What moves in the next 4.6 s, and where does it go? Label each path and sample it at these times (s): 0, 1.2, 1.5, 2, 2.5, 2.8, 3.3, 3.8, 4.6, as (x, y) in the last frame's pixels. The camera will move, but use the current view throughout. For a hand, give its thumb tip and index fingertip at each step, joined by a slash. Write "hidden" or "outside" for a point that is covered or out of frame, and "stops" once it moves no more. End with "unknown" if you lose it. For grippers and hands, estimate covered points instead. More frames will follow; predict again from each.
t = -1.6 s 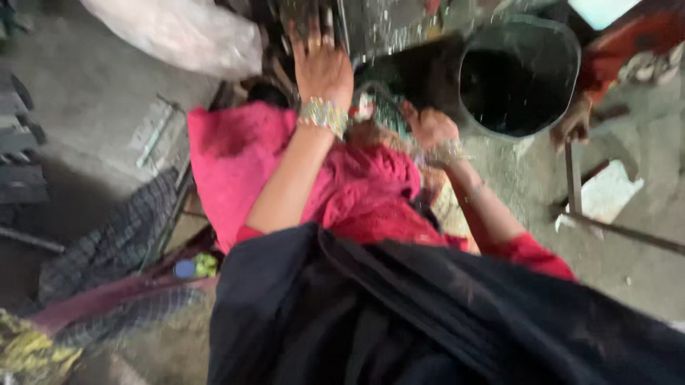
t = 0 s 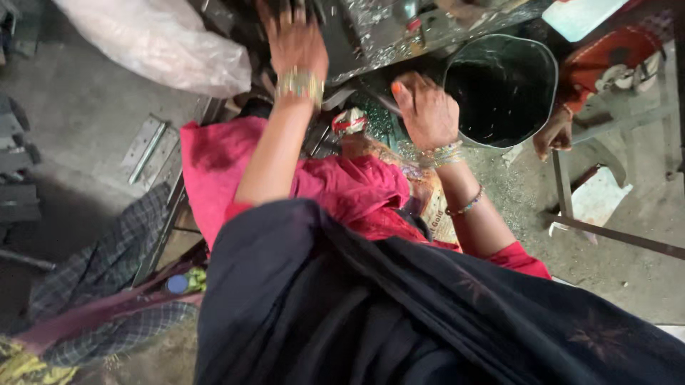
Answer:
bent metal lever handle: (369, 92) (379, 88) (376, 104) (373, 99) (371, 103) (378, 103) (374, 106) (371, 105) (371, 99)
steel hinge: (310, 11) (326, 42) (324, 31) (324, 36) (323, 39) (323, 36) (321, 26) (321, 22) (322, 18)
left hand: (314, 38)/(313, 25) (337, 80)/(332, 76) (335, 61)/(329, 55) (334, 74)/(328, 62) (332, 71)/(328, 56) (332, 75)/(326, 60) (333, 53)/(323, 52) (331, 39)/(324, 33) (323, 38)/(318, 30)
right hand: (398, 92)/(408, 97) (400, 53)/(409, 72) (398, 103)/(421, 104) (394, 112)/(410, 120) (394, 123)/(403, 120) (393, 108)/(411, 125) (392, 108)/(412, 125) (396, 115)/(409, 119) (390, 109)/(410, 125)

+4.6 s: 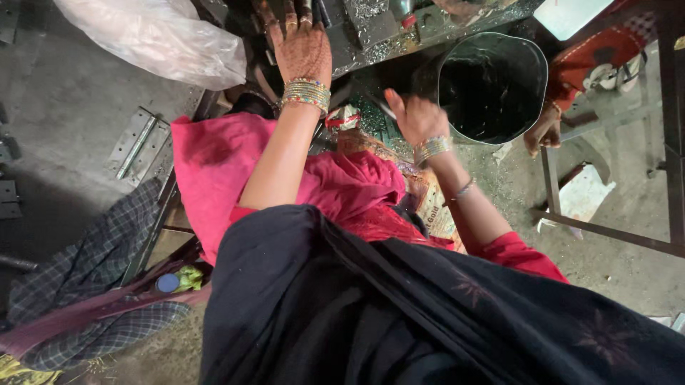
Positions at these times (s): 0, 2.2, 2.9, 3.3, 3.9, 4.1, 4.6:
bent metal lever handle: (366, 94) (368, 104) (364, 71) (369, 68) (358, 73) (368, 77) (369, 106)
steel hinge: (138, 145) (138, 145) (138, 145) (115, 117) (297, 67) (329, 32) (320, 29)
left hand: (318, 32)/(312, 23) (313, 14)/outside (163, 146)/(126, 130) (163, 119)/(116, 115) (277, 68)/(278, 49) (334, 66)/(329, 61) (329, 53)/(322, 34)
right hand: (385, 104)/(405, 120) (379, 115)/(400, 131) (417, 56)/(423, 56) (418, 51)/(426, 60) (389, 64)/(407, 62) (383, 85)/(405, 77) (382, 129)/(400, 123)

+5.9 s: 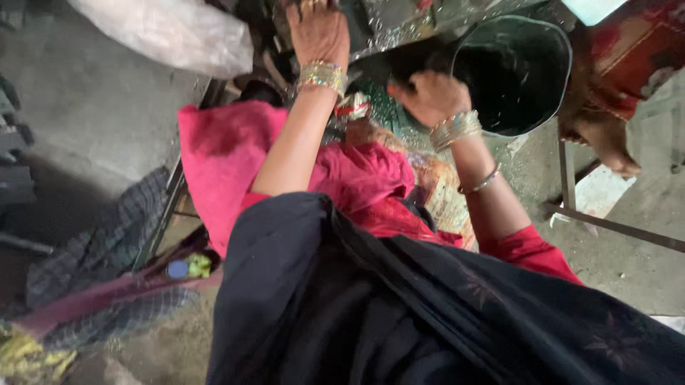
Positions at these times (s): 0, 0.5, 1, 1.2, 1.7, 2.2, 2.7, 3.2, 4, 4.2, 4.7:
bent metal lever handle: (375, 86) (375, 87) (377, 84) (377, 81) (376, 81) (375, 79) (387, 72) (392, 78) (384, 74) (384, 90) (385, 88)
steel hinge: (334, 9) (332, 0) outside hidden hidden hidden outside (355, 28) (332, 18) (327, 7) (323, 0)
left hand: (336, 17)/(329, 13) (331, 16)/(325, 0) (327, 16)/outside (325, 3)/outside outside outside (358, 16)/outside (342, 26)/outside (339, 51)/(332, 31) (342, 38)/(335, 20) (343, 26)/(330, 12)
right hand: (393, 100)/(416, 95) (391, 100)/(412, 106) (400, 99)/(415, 104) (401, 92)/(412, 99) (400, 93)/(413, 97) (402, 86)/(413, 89) (417, 43)/(412, 55) (409, 44)/(421, 54) (401, 53)/(413, 60) (405, 87)/(423, 99) (405, 90)/(425, 105)

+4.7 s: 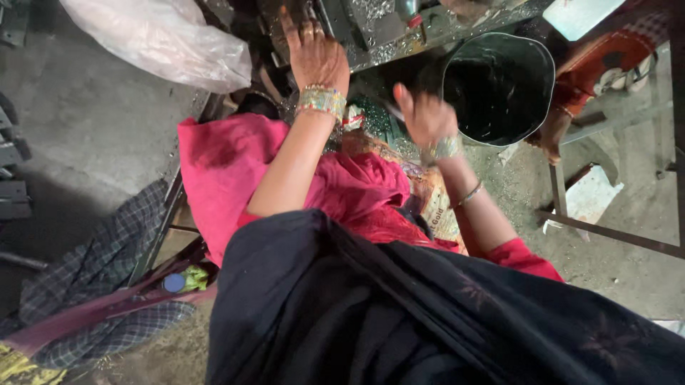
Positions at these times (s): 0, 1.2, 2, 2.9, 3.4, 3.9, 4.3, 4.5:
bent metal lever handle: (379, 101) (371, 104) (371, 98) (389, 67) (396, 70) (392, 68) (374, 70) (372, 71)
steel hinge: (319, 19) hidden outside (26, 186) hidden hidden hidden hidden
steel hinge: hidden hidden hidden hidden hidden (69, 125) (188, 99) (195, 97)
left hand: (337, 43)/(324, 30) (314, 15)/(308, 14) (322, 30)/(311, 7) (67, 159)/(44, 163) unknown
right hand: (398, 103)/(417, 117) (391, 113)/(405, 115) (391, 121)/(400, 130) (450, 49)/(454, 50) (460, 51)/(462, 63) (453, 53)/(457, 50) (423, 60)/(427, 60) (420, 58)/(426, 65)

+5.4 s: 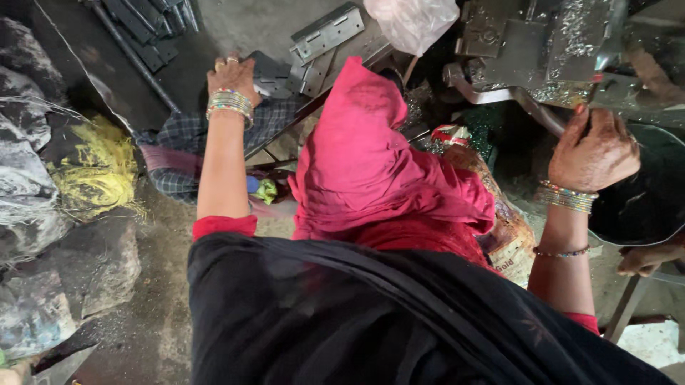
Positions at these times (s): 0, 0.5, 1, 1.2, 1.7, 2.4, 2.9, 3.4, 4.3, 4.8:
bent metal lever handle: (527, 102) (531, 103) (532, 102) (535, 102) (533, 101) (533, 102) (525, 105) (531, 113) (496, 137) (505, 130)
steel hinge: (265, 75) (271, 65) (277, 66) (279, 63) (274, 79) (259, 64) (280, 51) (497, 50) (486, 46) (489, 40)
left hand: (254, 90)/(249, 56) (268, 92)/(252, 44) (272, 91)/(259, 47) (278, 86)/(265, 42) (268, 109)/(253, 69) (239, 86)/(220, 62) (252, 49)/(250, 32) (506, 104)/(507, 84) (492, 83)/(484, 84) (495, 72)/(481, 75)
right hand: (583, 120)/(585, 122) (593, 122)/(592, 128) (598, 118)/(598, 126) (603, 115)/(600, 125) (598, 115)/(599, 125) (596, 120)/(596, 125) (579, 115)/(585, 123) (539, 124)/(556, 129) (504, 157)/(510, 175) (524, 142)/(531, 155)

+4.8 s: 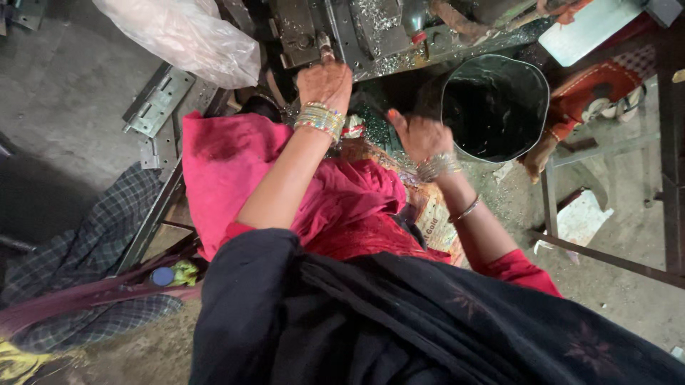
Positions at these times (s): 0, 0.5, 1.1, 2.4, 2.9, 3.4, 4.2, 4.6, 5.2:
bent metal lever handle: (375, 110) (374, 114) (372, 113) (385, 94) (373, 90) (376, 108) (378, 111) (371, 100) (375, 108)
steel hinge: (334, 32) (336, 30) (329, 18) (338, 25) (335, 30) stops
left hand: (341, 64)/(333, 71) (340, 62)/(335, 71) (332, 29)/(327, 37) (369, 40)/(364, 39) (350, 68)/(341, 70) (340, 69)/(337, 77) (332, 58)/(323, 58) (335, 55)/(329, 61) (337, 61)/(325, 56)
right hand: (393, 115)/(406, 121) (396, 126)/(413, 143) (396, 118)/(408, 122) (396, 67)/(411, 75) (388, 77)/(414, 97) (394, 115)/(409, 132) (390, 113)/(410, 132) (393, 103)/(408, 118) (394, 112)/(406, 132)

